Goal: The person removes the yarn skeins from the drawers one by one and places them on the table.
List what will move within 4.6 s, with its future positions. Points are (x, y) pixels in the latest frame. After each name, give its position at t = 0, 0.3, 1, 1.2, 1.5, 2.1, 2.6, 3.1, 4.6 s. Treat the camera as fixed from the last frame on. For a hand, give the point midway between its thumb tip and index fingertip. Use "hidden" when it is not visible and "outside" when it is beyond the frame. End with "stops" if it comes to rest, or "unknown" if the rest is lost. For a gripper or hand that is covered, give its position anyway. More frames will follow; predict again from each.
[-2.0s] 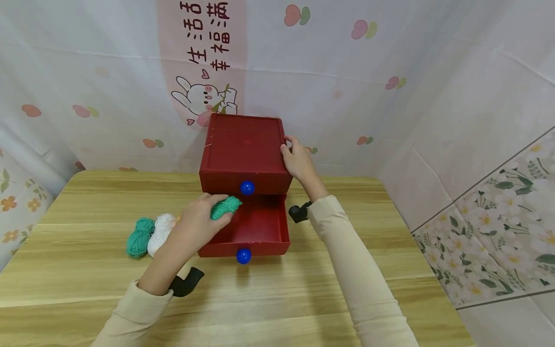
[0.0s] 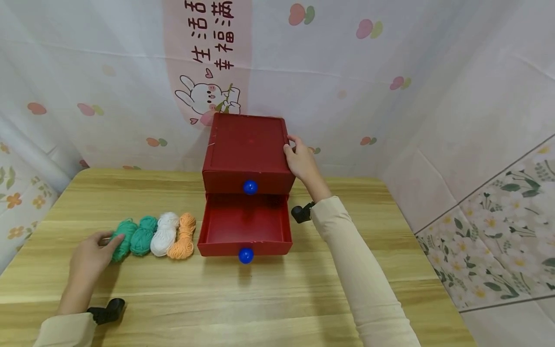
left hand: (116, 233) (115, 232) (114, 225) (116, 222) (143, 218) (243, 263) (251, 261) (252, 258) (253, 239)

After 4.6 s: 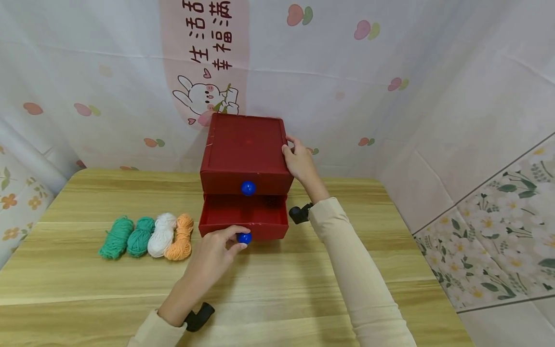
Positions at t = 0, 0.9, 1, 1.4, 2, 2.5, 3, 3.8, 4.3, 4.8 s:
red drawer with blue knob: (245, 220) (246, 207) (246, 205) stops
red drawer with blue knob: hidden (246, 220) (246, 220) (246, 220) (246, 220) (244, 218) (245, 220) (244, 229) (244, 237) (244, 244)
left hand: (251, 240) (252, 213) (252, 211) (251, 209) (241, 221) (248, 223) (249, 224) (250, 242) (248, 257) (249, 273)

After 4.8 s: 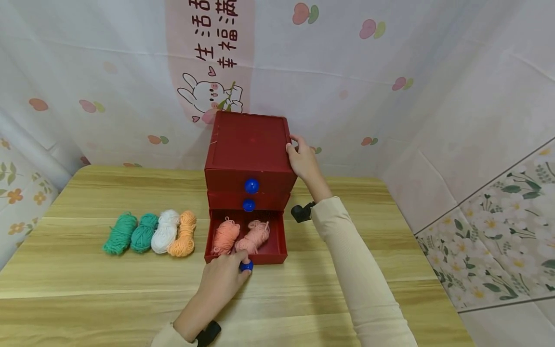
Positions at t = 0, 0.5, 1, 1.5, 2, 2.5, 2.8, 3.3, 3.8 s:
pale pink yarn skein: (252, 238) (252, 238) (252, 238) (257, 244) (257, 243) (252, 238) (235, 234) (156, 220) (80, 221)
left hand: (252, 271) (252, 281) (252, 262) (257, 246) (258, 244) (253, 238) (235, 232) (156, 217) (76, 219)

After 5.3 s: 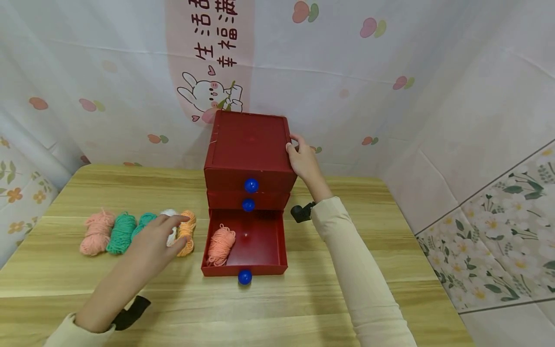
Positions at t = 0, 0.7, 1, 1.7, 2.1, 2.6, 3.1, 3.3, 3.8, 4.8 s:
coral yarn skein: (221, 246) (224, 238) (225, 238) (235, 240) (236, 240) (234, 234) (195, 227) (174, 224) (98, 220) (62, 232)
left hand: (188, 230) (235, 247) (234, 244) (238, 245) (238, 245) (241, 235) (201, 224) (175, 219) (103, 213) (63, 222)

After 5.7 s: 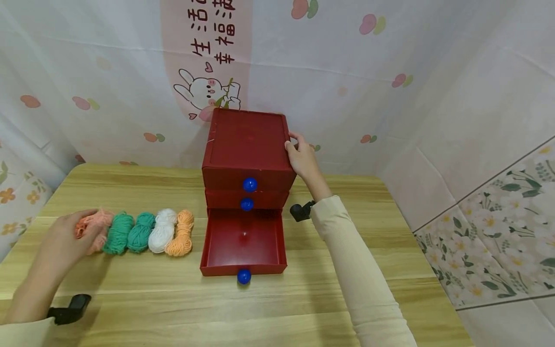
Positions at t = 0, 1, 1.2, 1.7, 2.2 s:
left hand: (103, 217) (248, 282) (251, 285) (250, 271) unknown

